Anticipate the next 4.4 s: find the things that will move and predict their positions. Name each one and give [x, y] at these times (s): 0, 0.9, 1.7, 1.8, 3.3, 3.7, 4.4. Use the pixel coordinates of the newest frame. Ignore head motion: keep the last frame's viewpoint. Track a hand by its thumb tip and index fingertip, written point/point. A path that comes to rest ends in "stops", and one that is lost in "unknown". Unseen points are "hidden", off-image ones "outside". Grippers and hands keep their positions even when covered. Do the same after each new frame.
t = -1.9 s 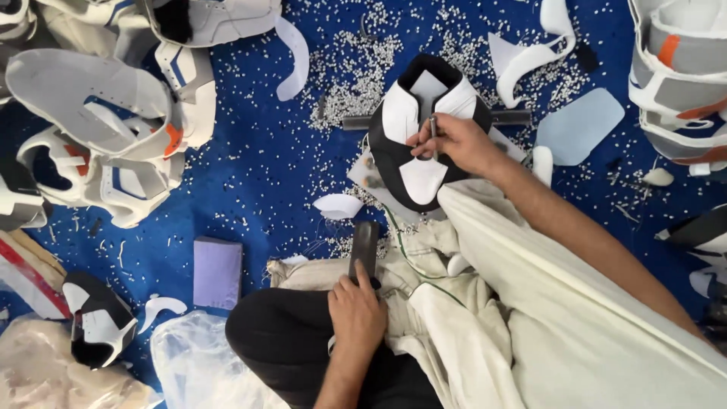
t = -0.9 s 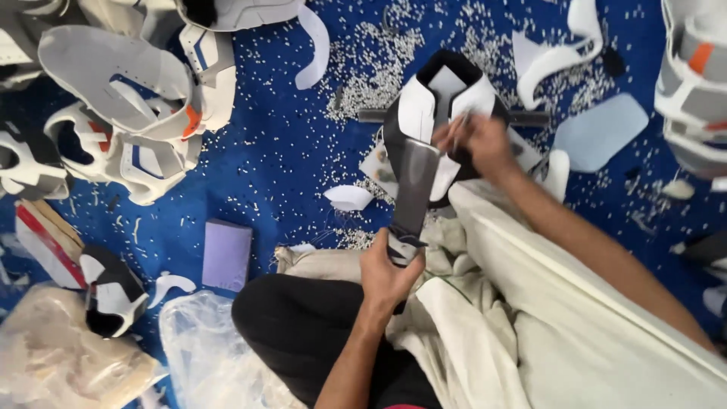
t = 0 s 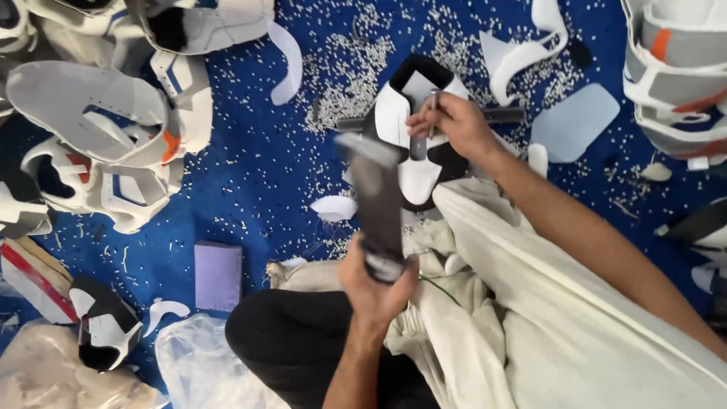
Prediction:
flat metal striking bar with wrapped handle: [381, 233] [388, 208] [351, 317] [385, 247] [354, 282] [343, 301] [381, 205]
small metal hole punch: [433, 112] [439, 99] [427, 105] [425, 116] [395, 139] [406, 119] [405, 130]
left hand: [414, 255]/[391, 245] [413, 236]/[391, 227] [415, 262]/[378, 250] [417, 237]/[387, 227] [395, 256]/[374, 247] [398, 259]/[366, 244] [400, 231]/[378, 221]
right hand: [429, 111]/[428, 120] [434, 101]/[430, 111] [433, 104]/[421, 104] [433, 109]/[418, 105] [401, 140]/[398, 146] [400, 121]/[394, 124] [408, 136]/[392, 127]

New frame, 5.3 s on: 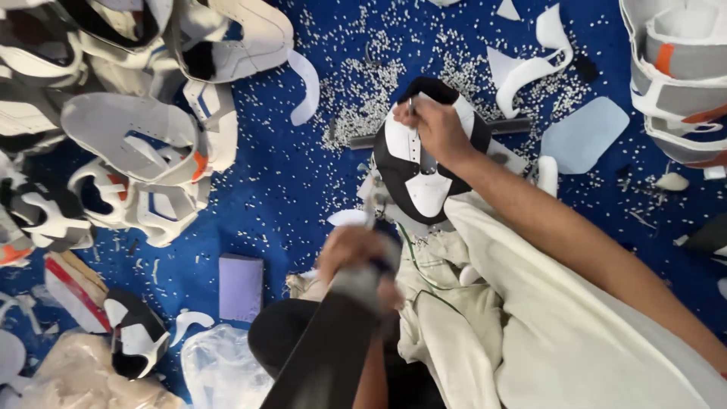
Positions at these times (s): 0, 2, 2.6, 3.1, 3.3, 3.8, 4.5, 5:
flat metal striking bar with wrapped handle: [341, 318] [376, 288] stops
small metal hole punch: [410, 111] hidden hidden [575, 133] hidden hidden hidden hidden
white and grey shoe upper with blue stripes: hidden hidden [467, 185] [447, 140] [415, 96] [404, 140] [408, 122] [384, 161]
stack of grey, white and orange shoe uppers: [679, 70] hidden outside hidden hidden hidden hidden hidden
left hand: [402, 249]/[373, 238] [125, 57]/[77, 37] [359, 220]/[342, 201] [387, 172]/[385, 153] [368, 115]/[377, 79] [410, 208]/[432, 185] [400, 174]/[412, 153] [425, 217]/[414, 195]

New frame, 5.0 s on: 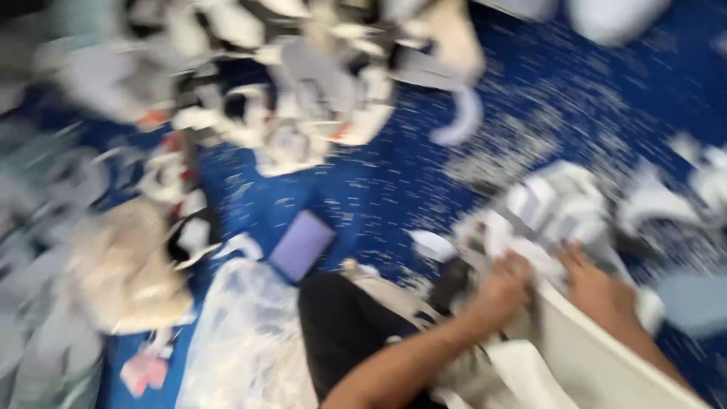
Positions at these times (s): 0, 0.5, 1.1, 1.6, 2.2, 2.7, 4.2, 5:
flat metal striking bar with wrapped handle: [437, 301] [437, 301] [440, 300] [442, 300] [402, 350] [445, 280] [502, 261] [415, 332]
small metal hole punch: hidden hidden [635, 261] [573, 217] [553, 242] [579, 213] [592, 208] [604, 190]
white and grey shoe upper with blue stripes: [545, 227] [527, 238] [607, 219] stops
left hand: [513, 292]/[514, 266] [518, 302]/[510, 287] [500, 312]/[507, 294] [450, 340]/[436, 286] [499, 335]/[484, 303] [503, 324]/[473, 291] [525, 295]/[503, 275] [544, 307]/[516, 279]
right hand: [567, 284]/[562, 253] [556, 261]/[558, 249] [618, 264]/[611, 256] [560, 220]/[561, 223] [547, 246]/[538, 227] [572, 211]/[567, 214] [590, 210]/[580, 200] [600, 186]/[591, 189]

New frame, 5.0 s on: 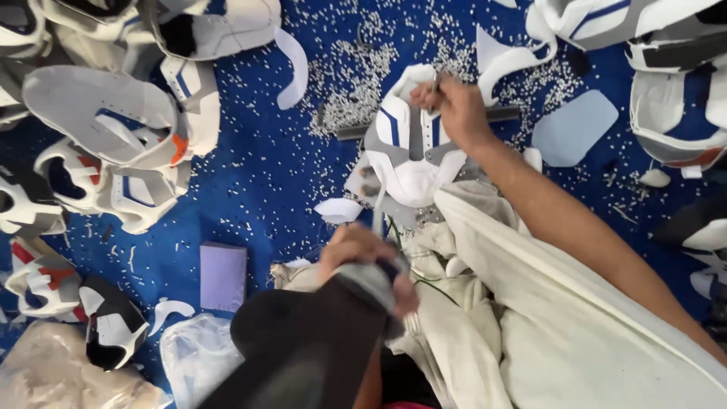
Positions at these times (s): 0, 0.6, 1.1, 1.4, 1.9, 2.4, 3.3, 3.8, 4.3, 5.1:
flat metal striking bar with wrapped handle: [329, 335] [319, 257] [393, 209] [314, 336] [329, 310] [367, 249] [317, 347] [379, 288] stops
small metal hole punch: [436, 91] [396, 128] [405, 124] [411, 122] [417, 125] [402, 127] [408, 103] [518, 73] [685, 35] hidden
white and grey shoe upper with blue stripes: [416, 136] [416, 136] [416, 136] [416, 136] [416, 136] [416, 136] [416, 136] [416, 136] outside hidden
white and grey shoe upper with blue stripes: [608, 16] [608, 16] [608, 16] [608, 16] [608, 16] [608, 16] [608, 16] [608, 16] outside [411, 93]
left hand: [412, 253]/[376, 242] [378, 290]/[349, 276] [411, 245]/[391, 238] [406, 274]/[375, 255] [399, 266]/[357, 252] [406, 240]/[368, 222] [405, 261]/[372, 249] [368, 272]/[343, 256] [362, 45]/[343, 25] [379, 103]/[385, 70]
right hand: [431, 89]/[426, 96] [396, 134]/[390, 135] [408, 156]/[400, 153] [406, 126]/[401, 129] [405, 123]/[401, 125] [406, 128]/[397, 128] [398, 105]/[398, 103] [515, 72]/[502, 66] [654, 20]/[679, 3] [436, 92]/[428, 56]

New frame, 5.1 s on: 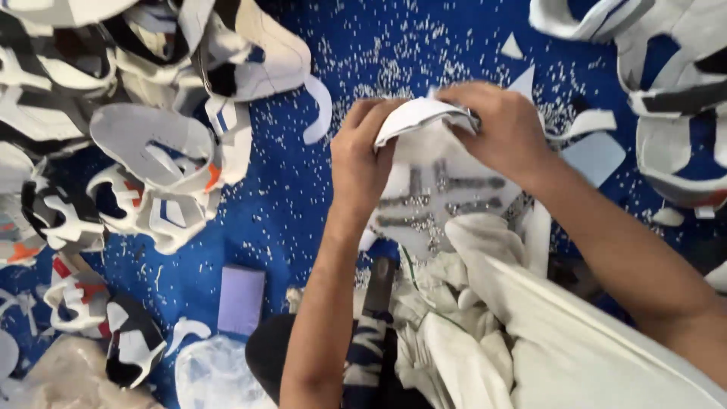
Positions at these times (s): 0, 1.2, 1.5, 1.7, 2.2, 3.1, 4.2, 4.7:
flat metal striking bar with wrapped handle: [373, 324] [371, 285] [373, 295] [368, 270] [396, 232] [368, 223] [375, 276] [336, 324]
small metal hole punch: hidden [439, 145] [430, 158] [427, 170] [439, 163] [437, 133] [440, 127] [443, 115]
white and grey shoe upper with blue stripes: [424, 127] [421, 166] stops
left hand: [393, 133]/[400, 105] [390, 321]/[360, 281] [389, 319]/[362, 280] [397, 305]/[360, 257] [418, 263]/[396, 256] [409, 259]/[385, 246] [422, 263]/[379, 247] [414, 288]/[373, 262]
right hand: [445, 126]/[439, 95] [434, 156]/[430, 154] [430, 166]/[426, 167] [429, 174]/[423, 176] [431, 170]/[424, 164] [432, 144]/[429, 151] [434, 128]/[430, 135] [438, 115]/[433, 124]

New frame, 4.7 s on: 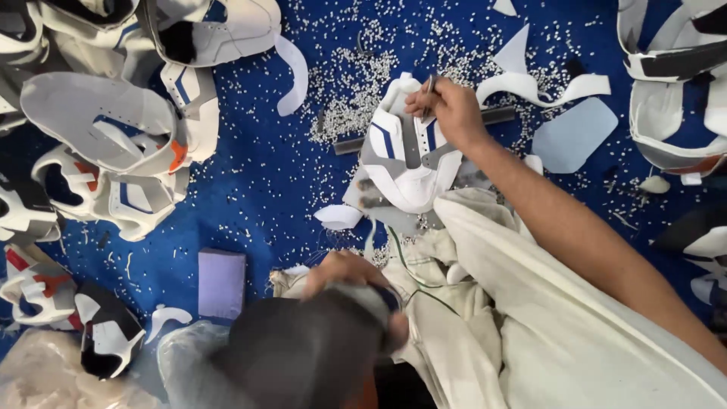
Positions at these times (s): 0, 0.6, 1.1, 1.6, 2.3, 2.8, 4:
flat metal striking bar with wrapped handle: [318, 335] [352, 233] [355, 305] [324, 291] [329, 354] [342, 302] [376, 195]
small metal hole punch: [429, 93] [408, 133] [392, 165] [396, 140] [394, 135] [396, 132] [391, 127]
left hand: [406, 282]/[361, 257] [387, 261]/[371, 259] [395, 278]/[372, 272] [384, 305]/[351, 294] [398, 288]/[364, 272] [395, 273]/[364, 259] [394, 232]/[374, 230]
right hand: [424, 94]/[420, 103] [407, 128]/[401, 131] [395, 167]/[387, 168] [394, 150]/[391, 152] [390, 142]/[386, 144] [392, 136]/[386, 139] [391, 127]/[385, 119]

